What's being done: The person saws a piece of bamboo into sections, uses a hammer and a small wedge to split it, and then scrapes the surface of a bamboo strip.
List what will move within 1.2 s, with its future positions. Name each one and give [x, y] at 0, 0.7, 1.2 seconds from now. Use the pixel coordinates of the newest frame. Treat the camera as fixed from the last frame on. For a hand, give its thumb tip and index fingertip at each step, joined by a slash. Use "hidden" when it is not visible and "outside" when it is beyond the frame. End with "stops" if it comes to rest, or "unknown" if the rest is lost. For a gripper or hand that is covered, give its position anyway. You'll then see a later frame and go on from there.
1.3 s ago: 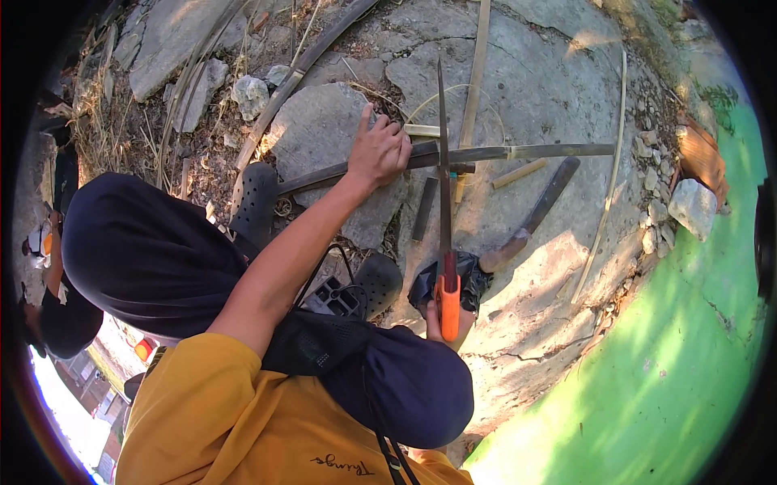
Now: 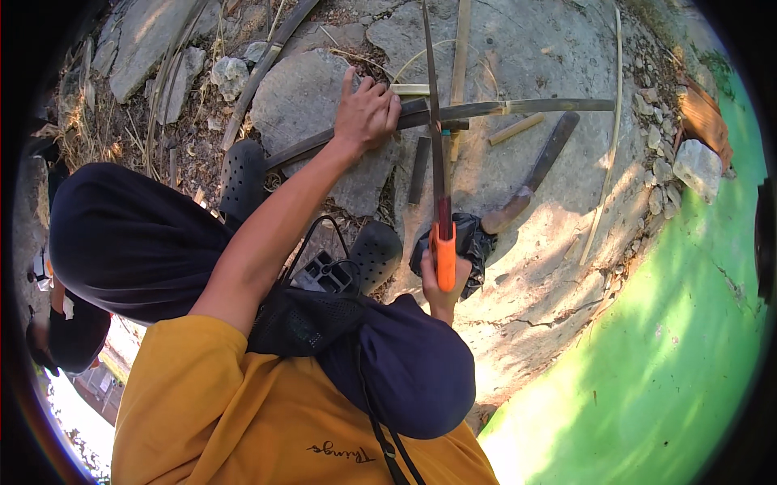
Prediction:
hand saw with orange handle: [438, 164] [442, 142] [436, 170]
right hand: [426, 251]/[430, 239] [426, 235]/[427, 235] [428, 257]/[429, 249]

